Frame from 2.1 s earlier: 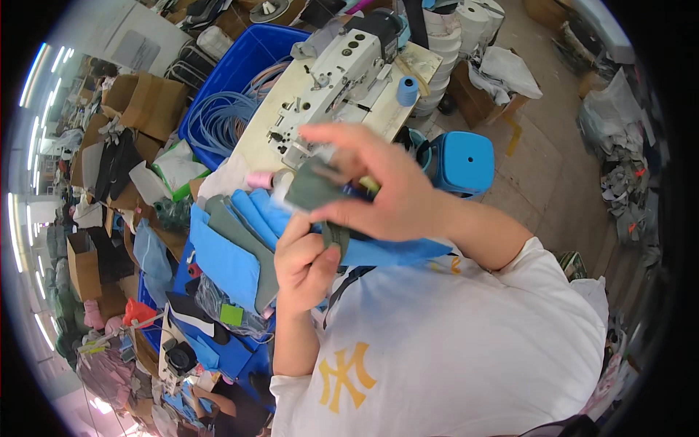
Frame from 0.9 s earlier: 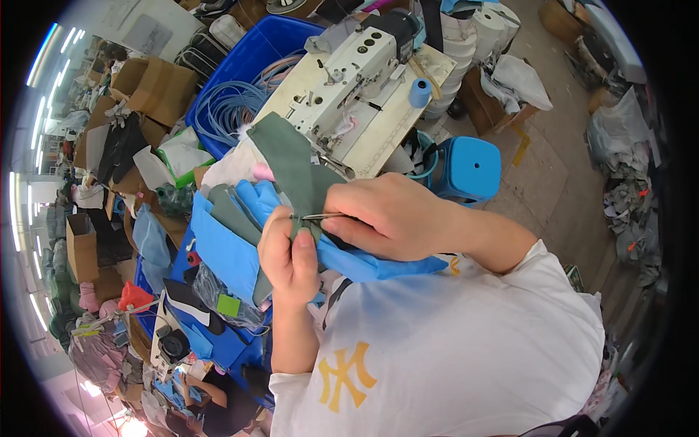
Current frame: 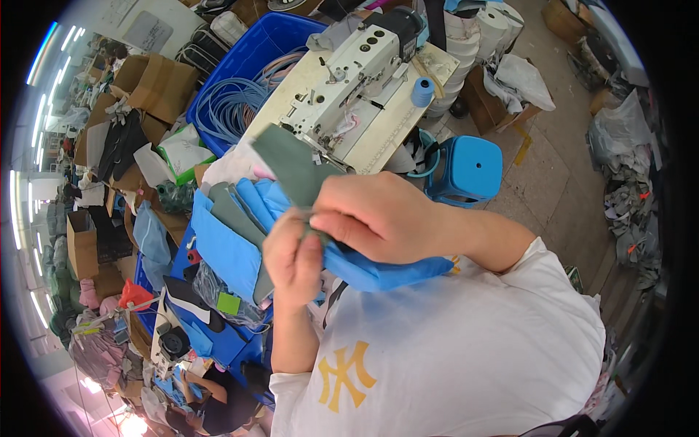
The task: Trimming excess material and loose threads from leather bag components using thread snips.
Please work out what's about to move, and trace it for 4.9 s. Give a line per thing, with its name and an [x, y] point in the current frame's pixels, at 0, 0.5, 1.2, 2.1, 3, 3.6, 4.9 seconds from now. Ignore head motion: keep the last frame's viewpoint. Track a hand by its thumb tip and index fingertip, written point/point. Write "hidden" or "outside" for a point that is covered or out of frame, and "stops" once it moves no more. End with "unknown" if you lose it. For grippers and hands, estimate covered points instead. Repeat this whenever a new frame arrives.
bunch of green and blue leather pieces: [328, 246] [332, 241] [340, 226] [321, 236] [344, 234] [351, 239] [322, 257]
thread snips: [310, 212] [337, 184] [346, 154] [333, 211] [357, 184] [364, 168] [326, 237]
left hand: [320, 235]/[320, 236] [315, 241]/[319, 242] [314, 229]/[318, 232] [299, 229]/[298, 234] [332, 239]/[326, 244] [327, 236]/[328, 239] [301, 254]/[299, 253]
right hand: [325, 222]/[334, 212] [317, 225]/[294, 151] [325, 179]/[327, 153] [332, 225]/[337, 216] [334, 218]/[318, 172] [327, 201]/[326, 161] [332, 245]/[334, 238]

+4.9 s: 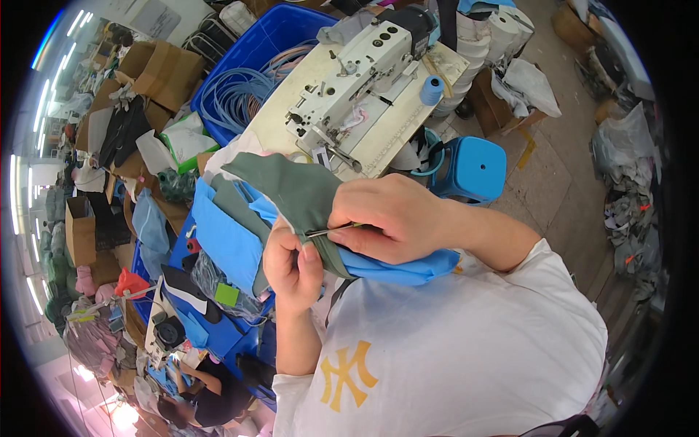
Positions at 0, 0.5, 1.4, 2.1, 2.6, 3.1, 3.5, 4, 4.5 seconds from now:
bunch of green and blue leather pieces: [331, 249] [335, 258] [335, 262] [351, 269] [354, 246] [342, 249] [323, 265] [324, 271] [342, 259]
thread snips: [336, 228] [345, 237] [349, 243] [356, 211] [367, 182] [357, 182] [335, 254] [336, 260] [381, 211]
left hand: [309, 245]/[307, 244] [304, 262]/[306, 255] [318, 262]/[310, 261] [331, 262]/[323, 268] [338, 254]/[328, 256] [315, 255]/[314, 256] [306, 262]/[297, 268] [314, 269]/[301, 276] [326, 270]/[311, 277]
right hand: [342, 237]/[345, 230] [345, 250]/[345, 240] [352, 253]/[352, 244] [332, 249]/[318, 200] [330, 202]/[339, 176] [339, 209]/[349, 190] [341, 263]/[345, 254] [340, 270]/[350, 258] [355, 241]/[349, 189]

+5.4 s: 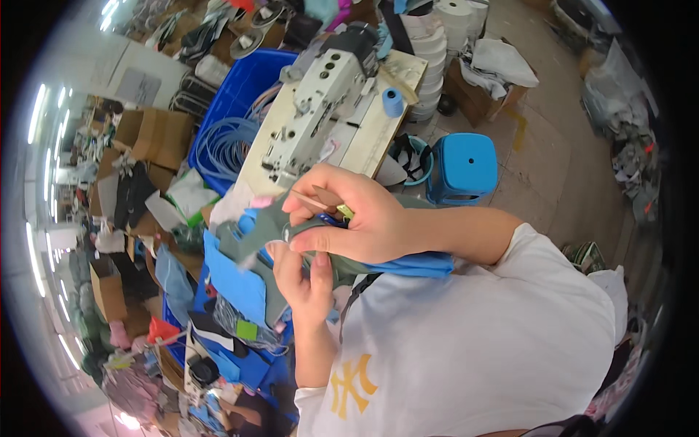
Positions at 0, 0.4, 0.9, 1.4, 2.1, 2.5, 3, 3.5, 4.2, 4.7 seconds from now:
bunch of green and blue leather pieces: [344, 262] [419, 193] [451, 178] [463, 180] [444, 207] [414, 222] [357, 269] [302, 292] [296, 285] [302, 294]
thread snips: [330, 211] [428, 124] [447, 134] [461, 139] [453, 155] [428, 169] [385, 218] [304, 275] [307, 268] [309, 263]
left hand: [324, 254]/[317, 243] [385, 192]/[374, 201] [439, 148]/[415, 159] [449, 153]/[427, 161] [418, 209]/[404, 209] [390, 228]/[373, 223] [345, 258]/[338, 250] [287, 285]/[286, 273] [274, 288]/[268, 279] [291, 292]/[284, 282]
right hand: [303, 245]/[297, 207] [393, 149]/[410, 118] [461, 151]/[469, 146] [471, 156]/[478, 150] [428, 171]/[441, 144] [395, 183]/[410, 163] [341, 232]/[363, 216] [306, 283]/[308, 277] [292, 274]/[298, 266] [294, 278]/[286, 248]

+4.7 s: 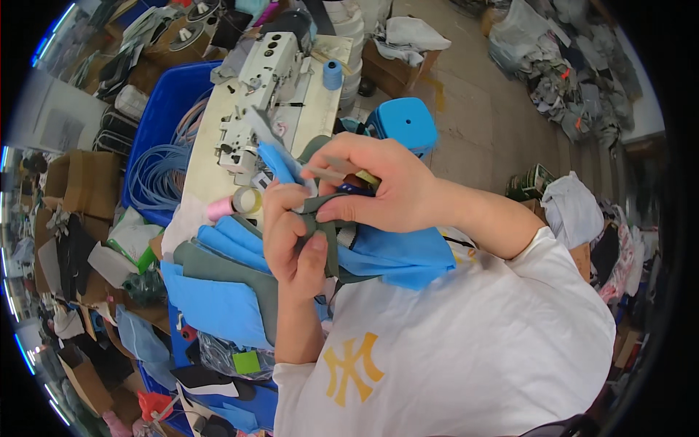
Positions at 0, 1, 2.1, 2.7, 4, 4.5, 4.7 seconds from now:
bunch of green and blue leather pieces: [344, 233] [400, 163] [419, 116] [414, 106] [426, 110] [437, 113] [440, 124]
thread snips: [347, 180] [408, 133] [447, 120] [442, 114] [448, 93] [455, 67] [454, 84]
left hand: [327, 240]/[308, 237] [387, 149]/[373, 132] [433, 143]/[414, 141] [429, 136]/[410, 134] [434, 150]/[418, 149] [418, 148]/[403, 139] [423, 123]/[402, 121]
right hand: [329, 215]/[313, 171] [411, 137]/[415, 125] [450, 131]/[453, 123] [446, 125]/[449, 118] [438, 118]/[428, 81] [433, 78]/[433, 52] [435, 101]/[431, 65]

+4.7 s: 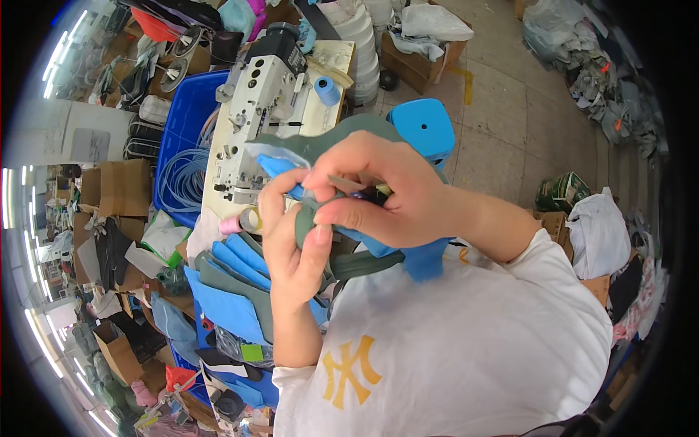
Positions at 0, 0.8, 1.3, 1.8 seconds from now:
bunch of green and blue leather pieces: [344, 233] [339, 217] [330, 211] [340, 207]
thread snips: [358, 189] [401, 200] [340, 216] [406, 170]
left hand: [330, 228]/[326, 209] [317, 223]/[319, 218] [323, 230]/[314, 227] [319, 225]/[309, 225]
right hand: [329, 217]/[317, 178] [358, 211]/[364, 189] [351, 223]/[358, 212] [352, 189]/[366, 182]

